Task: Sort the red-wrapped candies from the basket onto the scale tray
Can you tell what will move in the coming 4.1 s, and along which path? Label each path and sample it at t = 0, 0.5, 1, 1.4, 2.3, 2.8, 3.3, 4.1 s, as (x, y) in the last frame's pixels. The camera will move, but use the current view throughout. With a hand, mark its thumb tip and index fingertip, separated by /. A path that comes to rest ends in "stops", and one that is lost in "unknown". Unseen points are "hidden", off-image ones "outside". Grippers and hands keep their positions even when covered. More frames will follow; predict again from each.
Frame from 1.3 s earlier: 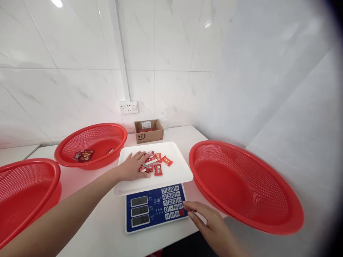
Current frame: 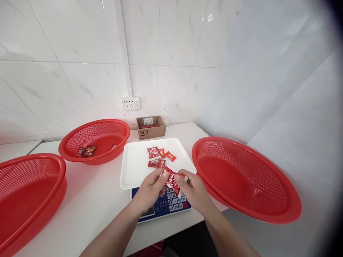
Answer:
red candy packet with white round emblem: (171, 180) (164, 170) (155, 160) (155, 160) (160, 164) (160, 169) (159, 168) (161, 171)
left hand: (168, 172)/(168, 182) (159, 163)/(161, 172) (148, 157)/(148, 169) (147, 155)/(148, 162) (157, 167)/(158, 157) (161, 170)/(163, 166) stops
right hand: (174, 175)/(177, 185) (170, 163)/(172, 176) (161, 158)/(161, 170) (163, 157)/(163, 170) (166, 166)/(164, 164) (163, 169)/(163, 169) (165, 168)/(164, 170) (164, 167)/(165, 172)

